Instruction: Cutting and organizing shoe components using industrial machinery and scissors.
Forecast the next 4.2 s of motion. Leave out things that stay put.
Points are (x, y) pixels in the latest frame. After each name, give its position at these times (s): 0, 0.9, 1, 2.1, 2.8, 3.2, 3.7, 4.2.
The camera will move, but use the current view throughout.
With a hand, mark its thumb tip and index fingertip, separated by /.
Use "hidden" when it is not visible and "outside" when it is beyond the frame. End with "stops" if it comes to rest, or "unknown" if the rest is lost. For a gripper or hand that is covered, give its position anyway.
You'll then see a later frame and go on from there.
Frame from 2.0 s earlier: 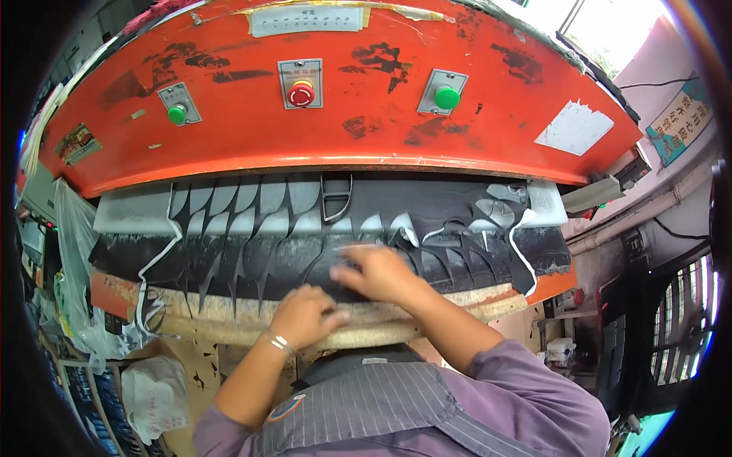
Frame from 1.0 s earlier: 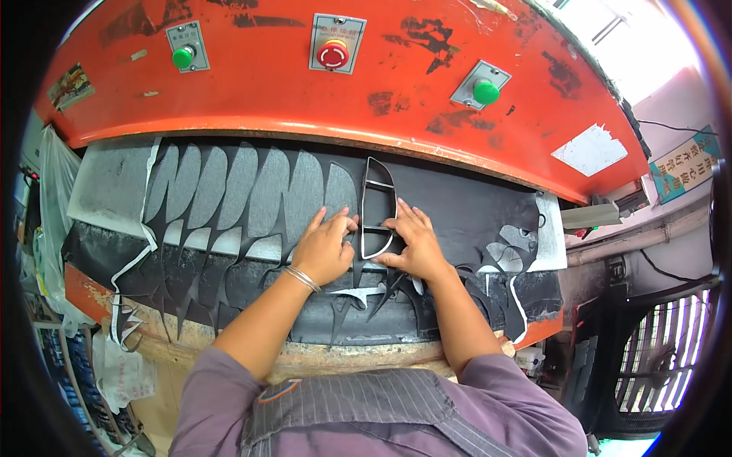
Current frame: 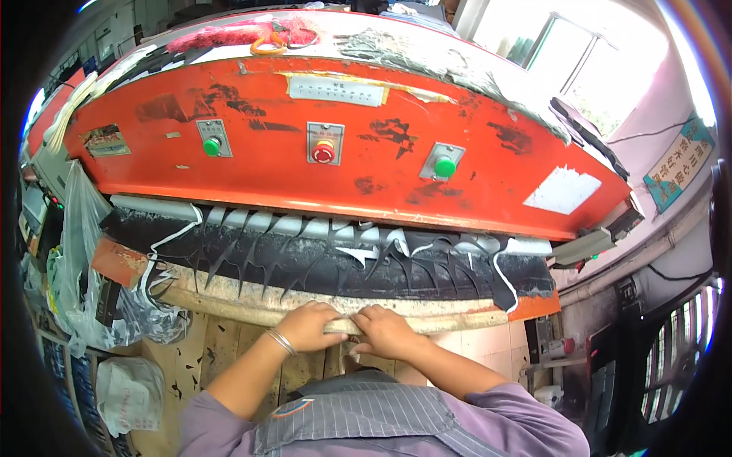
leaf-shaped metal cutting die: hidden (370, 236) (398, 244) (387, 239) (387, 239) (387, 239) (392, 208) (416, 220)
black leather sheet with cutouts: (349, 246) (356, 265) (356, 265) (356, 265) (356, 265) (360, 279) (420, 241) (420, 241)
sliding press table with wooden edge: (332, 280) (337, 322) (337, 322) (337, 322) (363, 302) (356, 309) (373, 286) (373, 286)
left hand: (339, 331)/(335, 315) (351, 310)/(355, 290) (355, 303)/(359, 286) (205, 146)/(208, 154) (319, 339)/(318, 335) (317, 337)/(314, 334) (362, 332)/(367, 298) (388, 251)/(393, 225)
right hand: (357, 340)/(358, 318) (364, 254)/(380, 233) (385, 261)/(400, 240) (427, 187)/(443, 177) (338, 356)/(348, 335) (336, 354)/(346, 335) (367, 226)/(390, 213) (402, 262)/(417, 232)

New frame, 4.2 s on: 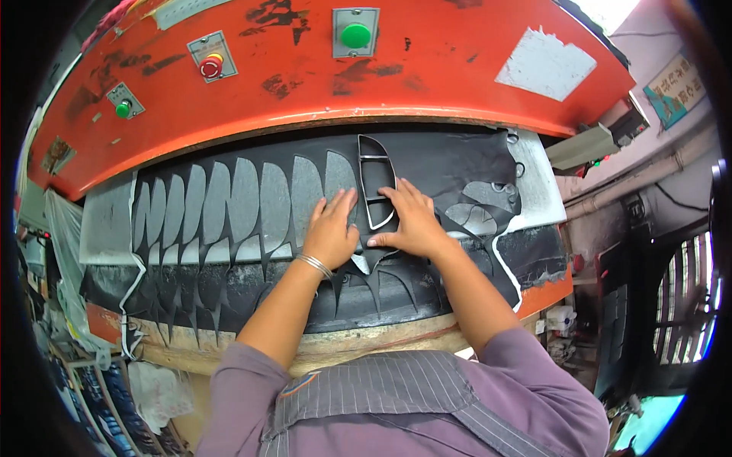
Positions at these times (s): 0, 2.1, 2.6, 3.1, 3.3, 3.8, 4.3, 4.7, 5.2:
leaf-shaped metal cutting die: (376, 183) (377, 195) (347, 258) (481, 172) (493, 189) (462, 183) (401, 165) (399, 171) (401, 180)
stack of cut leather pieces: hidden hidden (320, 270) (298, 290) (308, 279) (335, 268) (350, 284) (351, 284) (330, 272)
left hand: (351, 225)/(350, 190) (346, 293)/(346, 276) (344, 279)/(318, 249) (310, 276)/(307, 271) (308, 260)/(313, 257) (349, 260)/(341, 245) (368, 280)/(356, 261) (370, 280)/(359, 262) unknown
right hand: (371, 239)/(384, 191) (356, 225)/(386, 193) (376, 295)/(362, 265) (494, 205)/(502, 172) (507, 217)/(521, 186) (478, 208)/(489, 180) (411, 191)/(420, 176) (414, 186)/(420, 176) (405, 225)/(417, 206)

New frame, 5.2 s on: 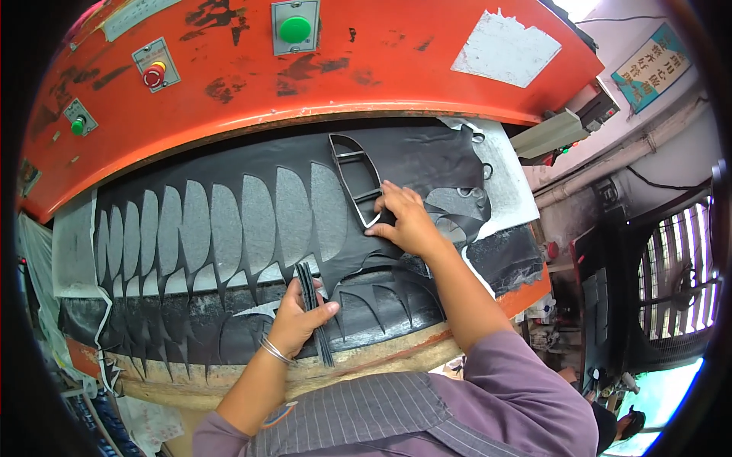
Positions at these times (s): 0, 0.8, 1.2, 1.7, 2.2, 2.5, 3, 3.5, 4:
leaf-shaped metal cutting die: (358, 181) (360, 183) (350, 182) (350, 182) (350, 182) (350, 182) (348, 141) (184, 274) (247, 319)
stack of cut leather pieces: (287, 302) (237, 279) (54, 236) (251, 348) (233, 354) (226, 364) (116, 284) (183, 307) (116, 286)
black leather sheet with cutouts: (297, 223) (282, 234) (266, 258) (266, 258) (234, 260) (221, 243) (243, 208) stops
sliding press table with wooden edge: (307, 303) (279, 299) (239, 326) (268, 301) (246, 287) (244, 281) (282, 267) stops
right hand: (370, 233)/(380, 209) (365, 229)/(375, 198) (294, 114)/(336, 89) (346, 368)/(347, 343) (348, 369)/(348, 345) (340, 240)/(358, 201) (343, 172)/(364, 147) (193, 323)/(196, 302) (357, 208)/(383, 193)

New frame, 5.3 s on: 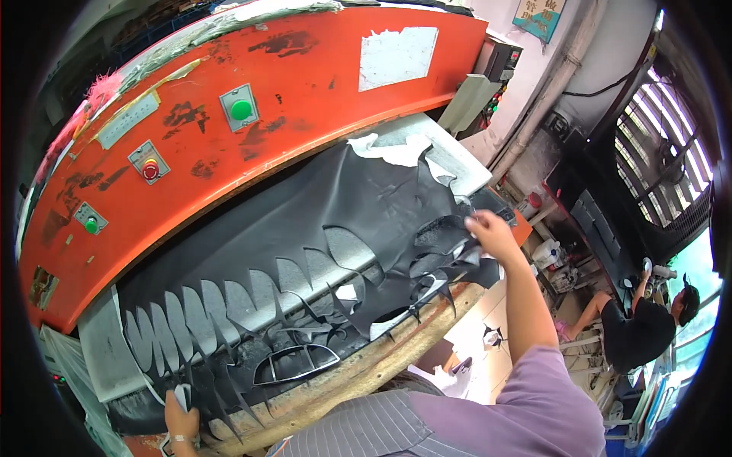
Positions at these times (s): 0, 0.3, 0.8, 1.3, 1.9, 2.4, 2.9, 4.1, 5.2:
leaf-shaped metal cutting die: (295, 363) (295, 363) (295, 363) (298, 333) (348, 227) (352, 203) (356, 190) hidden (384, 224)
stack of cut leather pieces: (184, 400) (241, 384) (271, 381) (262, 377) (257, 320) (360, 261) (353, 237) (355, 355) (415, 295)
sliding press table with wooden edge: (320, 326) (320, 326) (320, 326) (320, 326) (320, 326) (320, 326) (320, 326) (314, 314) (357, 358)
left hand: (193, 408)/(178, 395) (250, 393)/(235, 378) (279, 392)/(261, 371) (274, 384)/(255, 370) (289, 317)/(275, 302) (370, 265)/(340, 231) (361, 247)/(339, 222) (365, 368)/(341, 358) (418, 302)/(401, 290)
right hand: (466, 223)/(471, 219) (440, 194)/(455, 191) (458, 217)/(464, 210) (299, 381)/(277, 344) (358, 214)/(331, 214) (368, 196)/(354, 168) (369, 182)/(365, 157) (421, 315)/(410, 295) (410, 210)/(378, 200)

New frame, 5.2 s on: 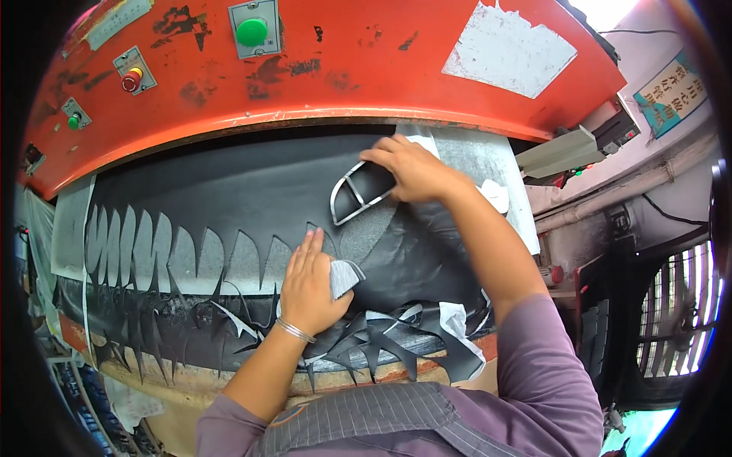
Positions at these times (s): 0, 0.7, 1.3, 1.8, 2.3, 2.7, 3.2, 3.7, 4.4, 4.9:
leaf-shaped metal cutting die: (364, 190) (364, 173) hidden hidden (353, 169) (340, 172) (287, 366) outside outside outside
stack of cut leather pieces: (343, 278) (288, 248) hidden hidden outside (251, 418) hidden hidden outside hidden
black leather sheet with cutouts: (280, 228) (280, 228) (280, 228) (279, 232) (287, 217) (152, 221) stops
sliding press table with wooden edge: (286, 308) (286, 308) (286, 308) (268, 301) (285, 295) (134, 282) stops
left hand: (343, 288)/(330, 262) (333, 260)/(320, 234) (31, 186)/(35, 187) (287, 403)/(265, 387) (273, 388)/(253, 384) (255, 383)/(237, 381) (245, 388)/(231, 381) outside outside outside/(224, 456)
right hand: (396, 190)/(366, 160) (394, 177)/(413, 138) (192, 105)/(231, 65) (363, 391)/(355, 369) (372, 350)/(359, 324) (365, 187)/(332, 138) (322, 373)/(313, 329) outside (221, 449)/(238, 445) outside/(253, 456)

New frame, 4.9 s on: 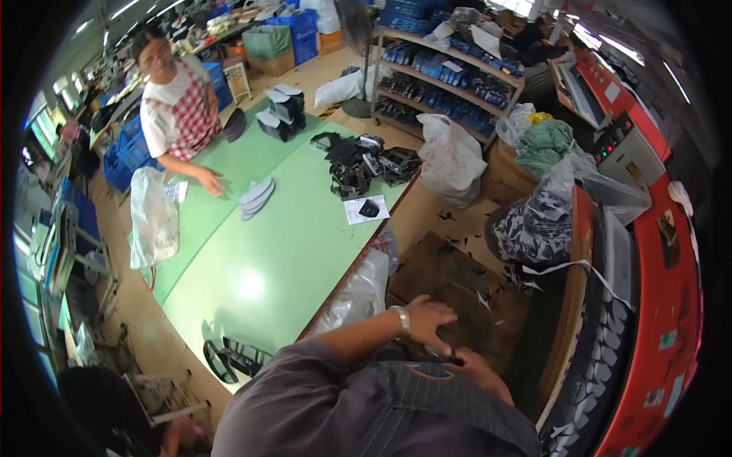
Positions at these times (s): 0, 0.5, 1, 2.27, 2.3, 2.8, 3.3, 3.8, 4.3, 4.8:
leaf-shaped metal cutting die: (418, 344) (355, 322) hidden hidden hidden hidden hidden hidden hidden hidden
black leather sheet with cutouts: (600, 371) (600, 371) (600, 371) (600, 371) (600, 371) (600, 371) (600, 371) (580, 387) stops
orange-handled scissors: hidden hidden hidden hidden hidden hidden hidden (651, 356) (612, 312) (619, 311)
left hand: (445, 344)/(450, 314) (360, 331)/(358, 330) (302, 279)/(295, 279) (578, 365)/(581, 360) (572, 367)/(575, 362) (555, 380)/(555, 375) (571, 332)/(570, 329) (602, 289)/(603, 283) (607, 285)/(603, 284) (609, 275)/(605, 279)
right hand: (445, 365)/(450, 362) (426, 353)/(427, 341) (416, 364)/(418, 355) (653, 383)/(648, 387) (653, 383)/(647, 388) unknown

